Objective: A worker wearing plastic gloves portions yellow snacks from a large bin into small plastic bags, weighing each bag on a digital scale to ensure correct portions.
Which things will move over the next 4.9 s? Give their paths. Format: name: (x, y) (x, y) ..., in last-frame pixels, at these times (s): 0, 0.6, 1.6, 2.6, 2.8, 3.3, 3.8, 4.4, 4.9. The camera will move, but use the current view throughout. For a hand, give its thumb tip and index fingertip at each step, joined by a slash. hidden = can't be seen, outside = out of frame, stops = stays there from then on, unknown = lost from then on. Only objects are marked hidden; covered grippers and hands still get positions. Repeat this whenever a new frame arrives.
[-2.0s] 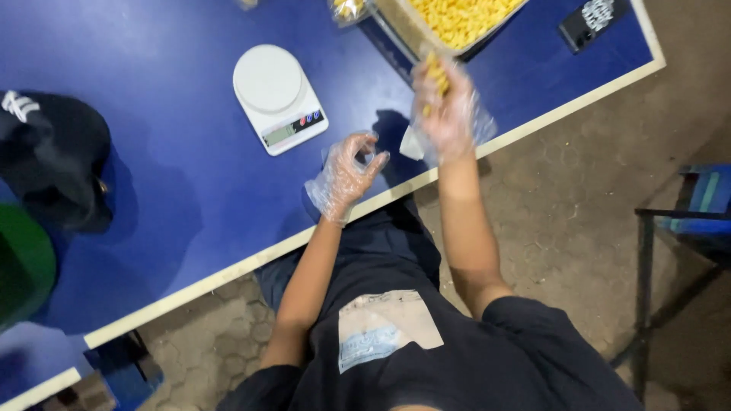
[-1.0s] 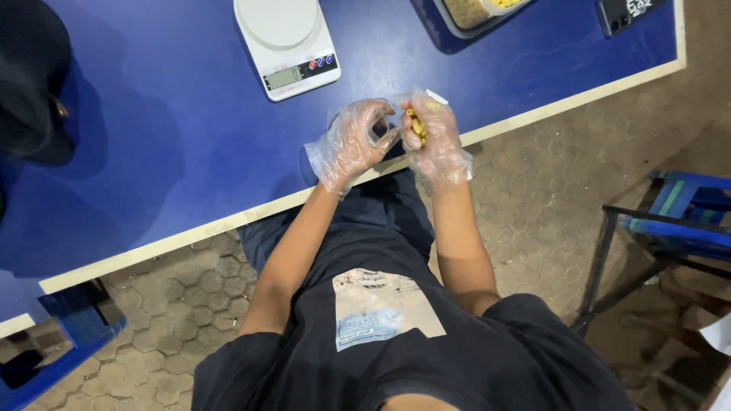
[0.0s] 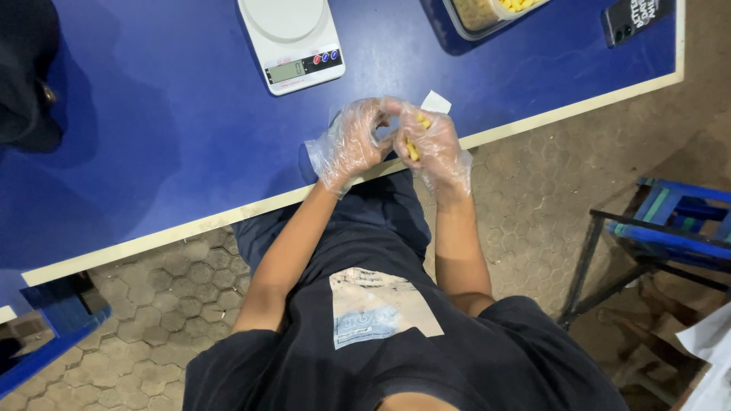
small clear plastic bag: (380, 132) (378, 131) (374, 123) (355, 127) (338, 125) (326, 120) (341, 125) (332, 129) (345, 138)
handful of yellow snacks: (417, 135) (411, 141) (475, 134) (426, 131) (411, 126) (403, 127) (397, 128) (409, 126) (387, 130)
left hand: (404, 131)/(390, 121) (404, 130)/(392, 119) (403, 122)/(392, 112) (379, 117)/(371, 109) (364, 111)/(354, 103) (348, 105)/(340, 97) (362, 116)/(352, 107) (359, 119)/(349, 113) (370, 130)/(359, 123)
right hand: (402, 112)/(384, 117) (397, 125)/(389, 100) (472, 100)/(463, 94) (388, 113)/(400, 109) (374, 114)/(383, 115) (353, 155)/(353, 153) (379, 121)/(383, 125) (401, 100)/(391, 103) (384, 114)/(375, 100)

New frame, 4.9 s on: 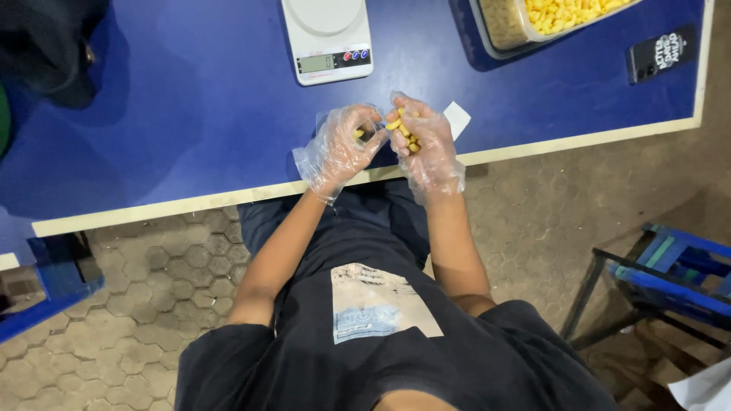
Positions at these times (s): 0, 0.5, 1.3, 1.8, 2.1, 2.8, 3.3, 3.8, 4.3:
handful of yellow snacks: (404, 131) (406, 131) (393, 140) (401, 144) (404, 143) (413, 134) (392, 138) (384, 141) (394, 144)
right hand: (403, 115)/(397, 101) (411, 106)/(399, 101) (385, 124)/(383, 113) (394, 124)/(392, 110) (392, 115)/(387, 109) (415, 111)/(406, 98) (381, 118)/(371, 112) (380, 114)/(368, 112) (389, 129)/(381, 115)

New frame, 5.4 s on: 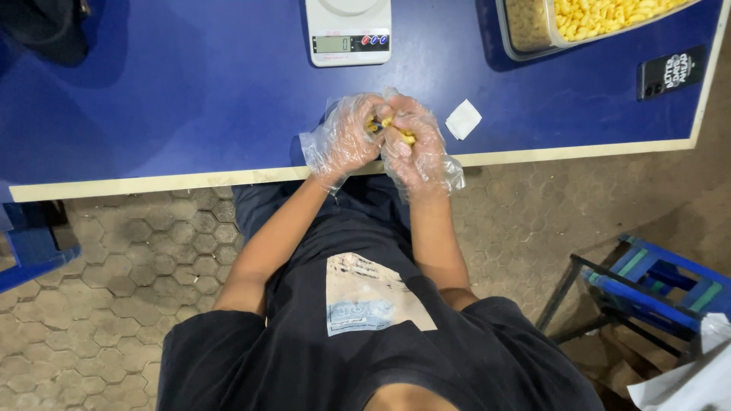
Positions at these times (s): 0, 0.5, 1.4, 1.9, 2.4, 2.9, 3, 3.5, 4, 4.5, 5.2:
handful of yellow snacks: (402, 132) (422, 135) (398, 135) (418, 135) (422, 118) (402, 134) (404, 133) (419, 127) (411, 124) (407, 132) (416, 134)
right hand: (396, 120)/(391, 104) (429, 112)/(418, 97) (399, 105)/(387, 98) (441, 92)/(415, 99) (427, 104)/(422, 83) (391, 116)/(388, 102) (388, 113)/(387, 99) (433, 97)/(416, 96) (415, 112)/(410, 83) (420, 117)/(418, 107) (425, 112)/(425, 91)

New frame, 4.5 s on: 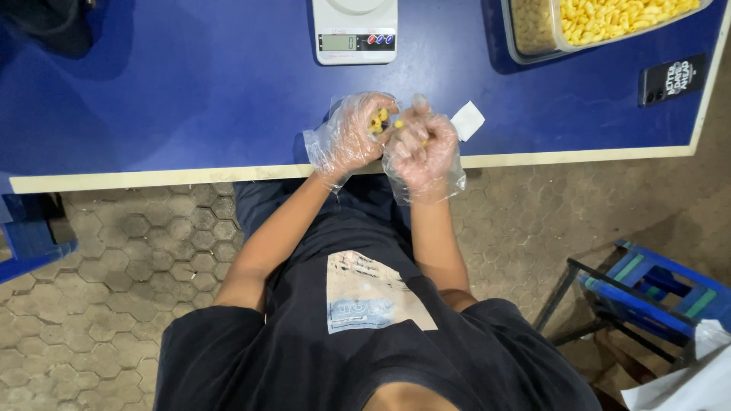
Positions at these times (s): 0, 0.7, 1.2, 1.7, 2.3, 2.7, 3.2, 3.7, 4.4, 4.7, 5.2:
small clear plastic bag: (379, 121) (379, 122) (379, 122) (376, 122) (379, 122) (376, 122) (377, 121) (372, 138) (373, 132) (395, 133) (398, 136)
handful of yellow snacks: (411, 132) (421, 135) (418, 115) (418, 118) (417, 121) hidden hidden hidden hidden hidden hidden
left hand: (404, 123)/(402, 106) (403, 122)/(401, 104) (403, 122)/(398, 106) (401, 124)/(393, 113) (405, 122)/(398, 107) (400, 124)/(390, 113) (402, 121)/(396, 111) (390, 133)/(383, 128) (391, 129)/(388, 122) (410, 125)/(407, 125) (418, 127)/(411, 127)
right hand: (425, 117)/(424, 107) (430, 112)/(430, 92) (424, 117)/(426, 92) (390, 132)/(380, 96) (422, 118)/(420, 79) (397, 121)/(396, 92) (407, 162)/(379, 130) (386, 167)/(383, 162) (514, 35)/(504, 14) outside outside

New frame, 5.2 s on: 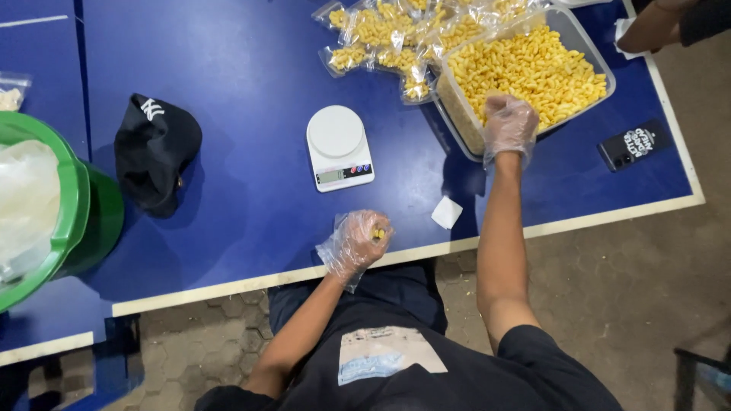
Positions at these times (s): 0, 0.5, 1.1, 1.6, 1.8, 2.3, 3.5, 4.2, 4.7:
small clear plastic bag: (378, 234) (373, 232) (371, 235) (365, 238) (362, 240) (356, 234) (352, 137) (338, 130) (338, 130)
left hand: (392, 225)/(387, 226) (389, 226)/(382, 225) (387, 228)/(381, 226) (380, 236)/(373, 234) (382, 240)/(380, 225) (376, 234)/(368, 221) (380, 160)/(361, 114) (311, 203)/(258, 170) (293, 204)/(258, 172)
right hand: (491, 101)/(490, 98) (484, 111)/(477, 101) (497, 93)/(499, 88) (367, 237)/(373, 230) (360, 240)/(358, 237) (350, 228)/(348, 222) (384, 227)/(384, 221) (407, 176)/(398, 183) (386, 153)/(387, 152)

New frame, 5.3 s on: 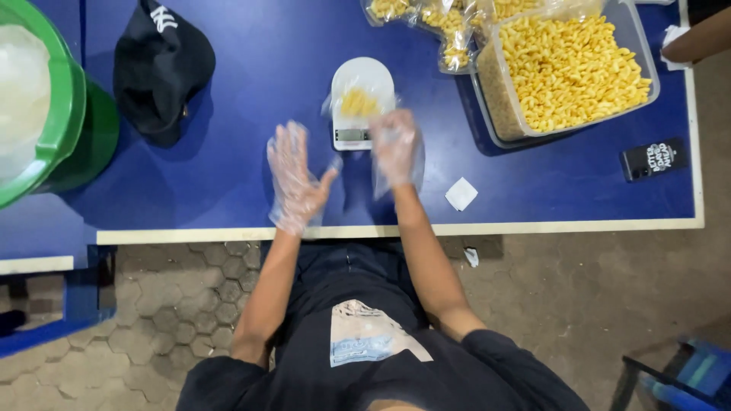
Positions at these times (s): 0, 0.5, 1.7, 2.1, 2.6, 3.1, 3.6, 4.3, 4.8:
small clear plastic bag: (360, 104) (380, 213) (397, 215) (388, 210) (380, 212) (389, 199) (388, 211) (383, 215) (376, 211)
yellow snack piece: hidden hidden hidden (462, 186) (425, 199) (428, 196) hidden hidden hidden
left hand: (341, 169)/(302, 128) (399, 213)/(389, 204) (410, 216)/(405, 205) (407, 212)/(399, 197) (401, 218)/(395, 201) (416, 208)/(410, 186) (416, 217)/(402, 194) (408, 222)/(399, 207) (404, 221)/(398, 199)
right hand: (373, 131)/(379, 127) (505, 87)/(510, 105) unknown

